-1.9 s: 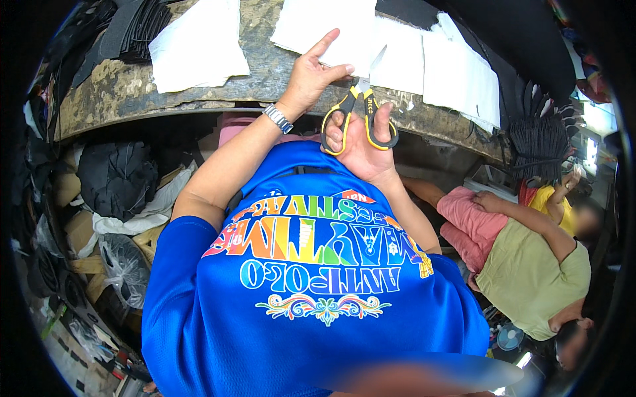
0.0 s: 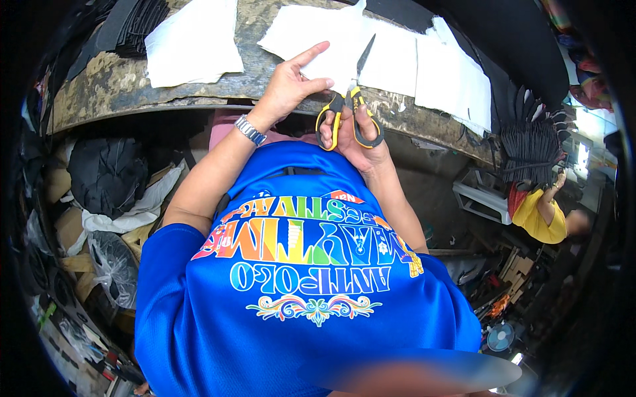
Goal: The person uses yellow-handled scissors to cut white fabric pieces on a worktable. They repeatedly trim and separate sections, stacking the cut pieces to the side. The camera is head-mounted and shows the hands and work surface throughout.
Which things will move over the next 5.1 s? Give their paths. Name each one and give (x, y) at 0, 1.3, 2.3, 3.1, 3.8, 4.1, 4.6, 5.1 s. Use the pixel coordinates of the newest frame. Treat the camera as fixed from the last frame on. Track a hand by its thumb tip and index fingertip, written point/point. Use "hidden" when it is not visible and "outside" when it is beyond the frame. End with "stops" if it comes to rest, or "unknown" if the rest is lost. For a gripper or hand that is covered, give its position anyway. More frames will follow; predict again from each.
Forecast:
white fabric piece: (318, 42) (306, 34) (317, 43) (314, 45) (316, 45) (323, 50) (324, 51) (324, 61)
left hand: (331, 84)/(327, 44) (327, 75)/(317, 36) (331, 87)/(324, 47) (330, 89)/(322, 49) (329, 91)/(324, 52) (330, 97)/(328, 58) (331, 99)/(330, 58) (330, 112)/(337, 68)
right hand: (365, 105)/(331, 120) (374, 107)/(336, 132) (386, 111)/(334, 125) (384, 103)/(340, 112) (387, 104)/(335, 119) (385, 97)/(341, 104) (378, 98)/(347, 111) (382, 107)/(347, 115)

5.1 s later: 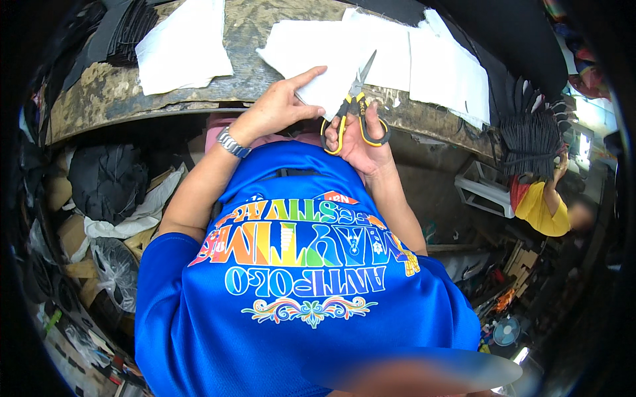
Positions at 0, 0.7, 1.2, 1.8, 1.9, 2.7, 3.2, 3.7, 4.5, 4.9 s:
yellow-handled scissors: (355, 98) (353, 107) (351, 94) (356, 94) (356, 92) (367, 106) (368, 108) (367, 104) (373, 95) (385, 93)
white fabric piece: (314, 60) (303, 68) (301, 67) (302, 69) (303, 68) (316, 63) (312, 65) (309, 73) (303, 87) (177, 86)
left hand: (322, 111)/(327, 65) (339, 70)/(341, 42) (339, 69)/(342, 42) (340, 71)/(345, 42) (340, 68)/(345, 40) (340, 48)/(342, 41) (337, 55)/(336, 48) (340, 70)/(335, 63) (333, 88)/(329, 81) (184, 57)/(192, 40)
right hand: (376, 103)/(340, 113) (373, 111)/(341, 134) (364, 99)/(336, 124) (366, 100)/(351, 119) (366, 99)/(349, 119) (386, 139)/(352, 136) (387, 138)/(360, 143) (389, 140)/(348, 131) (382, 123)/(363, 128) (393, 111)/(367, 117)

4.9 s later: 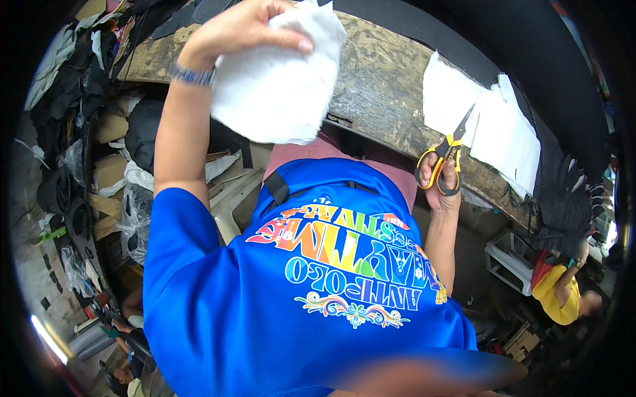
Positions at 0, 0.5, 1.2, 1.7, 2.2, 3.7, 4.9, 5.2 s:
yellow-handled scissors: (452, 144) (465, 154) (527, 134) (555, 144) (427, 206) (423, 187) (421, 163) (420, 165)
white fabric piece: (280, 77) (289, 41) (291, 50) stops
white fabric strip: (453, 102) (453, 102) (453, 102) (442, 115) (436, 125) (420, 123) (415, 115) (415, 115)
left hand: (298, 55)/(305, 43) (361, 28)/(367, 11) (403, 139)/(423, 117) (368, 145)/(400, 128) (376, 145)/(404, 140) (373, 152)/(400, 147) (363, 150)/(393, 146) (365, 154)/(392, 147)
right hand: (455, 162)/(431, 162) (442, 165)/(446, 168) (519, 148)/(528, 149) (539, 157)/(545, 162) (432, 223)/(414, 227) (418, 197)/(413, 209) (424, 173)/(415, 195) (422, 173)/(415, 195)

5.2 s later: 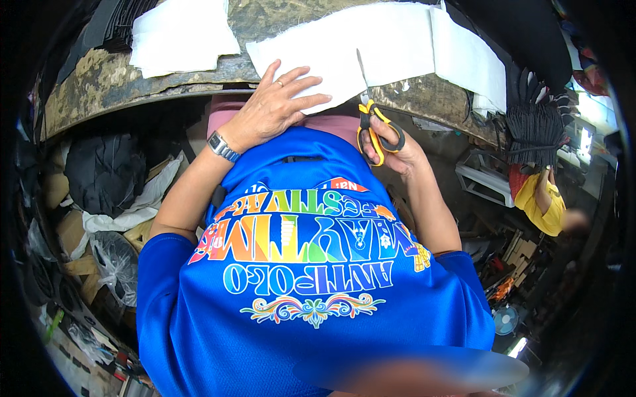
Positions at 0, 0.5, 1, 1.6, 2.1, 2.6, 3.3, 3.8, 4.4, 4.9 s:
yellow-handled scissors: (367, 107) (366, 105) (369, 113) (367, 111) (365, 102) (361, 99) (364, 92) (361, 77) (350, 55) (376, 36)
white fabric strip: (346, 54) (341, 51) (345, 45) (349, 42) (349, 51) (345, 47) (345, 45) (336, 45) (381, 24) (381, 24)
white fabric piece: hidden hidden hidden hidden hidden hidden hidden hidden (293, 64) (307, 70)
left hand: (303, 113)/(330, 97) (301, 107)/(322, 91) (297, 92)/(311, 79) (289, 87)/(304, 77) (300, 108)/(314, 98) (298, 110)/(316, 100) (295, 114)/(315, 103) (297, 115)/(313, 103) (290, 115)/(307, 103) (295, 113)/(313, 103)
right hand: (372, 115)/(370, 141) (375, 109)/(367, 136) (380, 118)/(372, 143) (380, 118)/(369, 144) (380, 104)/(360, 134) (363, 111)/(365, 141) (366, 99)/(368, 125) (363, 83)/(368, 108) (354, 58)/(355, 76) (380, 36)/(375, 60)

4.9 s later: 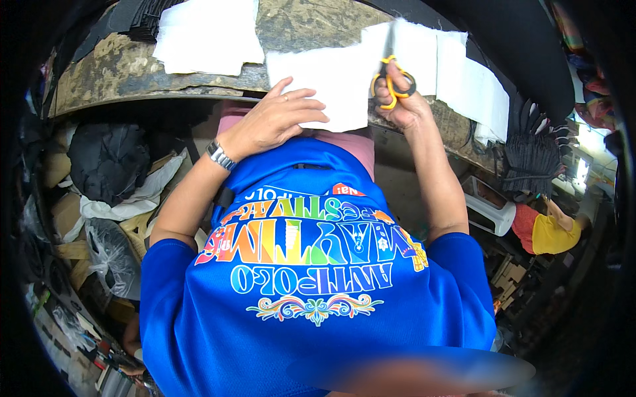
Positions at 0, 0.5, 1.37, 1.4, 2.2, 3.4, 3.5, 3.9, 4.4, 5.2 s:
yellow-handled scissors: (389, 61) (396, 101) (380, 149) (381, 148) (376, 142) (424, 143) (412, 150) (382, 161) (399, 115) (498, 104)
white fabric strip: (409, 57) (414, 70) (407, 76) (408, 77) (402, 75) (434, 79) (427, 82) (404, 83) (400, 80) (310, 60)
white fabric piece: (321, 86) (327, 42) (306, 42) (307, 42) (307, 56) (317, 58) (316, 58) (311, 59) (306, 55) hidden
folded white cloth: (474, 88) (474, 88) (474, 88) (474, 88) (474, 88) (474, 88) (474, 88) (474, 88) (474, 88) (449, 71)
left hand: (305, 127)/(323, 119) (291, 40)/(311, 30) (332, 80)/(336, 71) (331, 79)/(335, 71) (331, 109)/(340, 92) (338, 90)/(353, 81) (338, 93)/(355, 85) (337, 91)/(354, 82) (324, 94)/(342, 83) (332, 98)/(348, 87)
right hand: (392, 61)/(385, 83) (400, 104)/(389, 112) (387, 158)/(378, 175) (388, 158)/(379, 175) (387, 152)/(375, 170) (427, 147)/(409, 157) (409, 157)/(396, 166) (394, 177)/(380, 181) (390, 131)/(400, 112) (475, 104)/(479, 105)

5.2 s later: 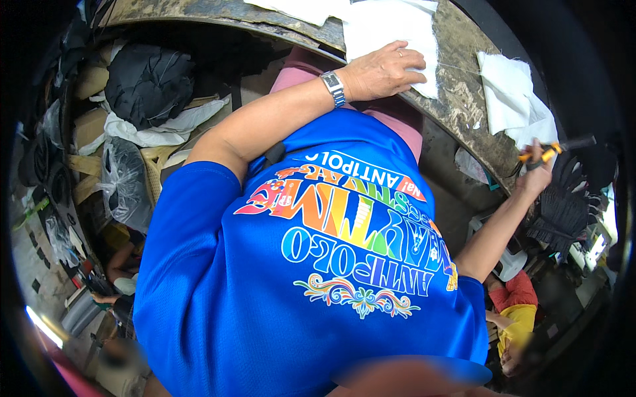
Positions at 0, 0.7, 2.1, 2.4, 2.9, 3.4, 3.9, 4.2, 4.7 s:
yellow-handled scissors: (552, 150) (455, 117) (434, 142) (433, 146) (431, 152) (432, 141) (430, 146) (431, 142) (436, 140)
white fabric strip: (393, 42) (392, 40) (394, 43) (392, 45) (391, 45) (400, 54) (400, 55) stops
folded white cloth: (517, 101) (526, 119) stops
left hand: (405, 85)/(425, 80) (405, 81)/(425, 76) (422, 97)/(433, 96) (416, 97)/(432, 98) (418, 99)/(432, 98) (418, 109)/(431, 110) (417, 110)/(434, 111) (416, 113)/(433, 113) (417, 118)/(432, 119)
right hand: (531, 141)/(533, 145) (462, 128)/(447, 137) (440, 156)/(421, 167) (431, 158)/(423, 169) (429, 163)/(420, 175) (432, 152)/(418, 167) (423, 156)/(416, 167) (426, 151)/(417, 166) (431, 150)/(420, 164)

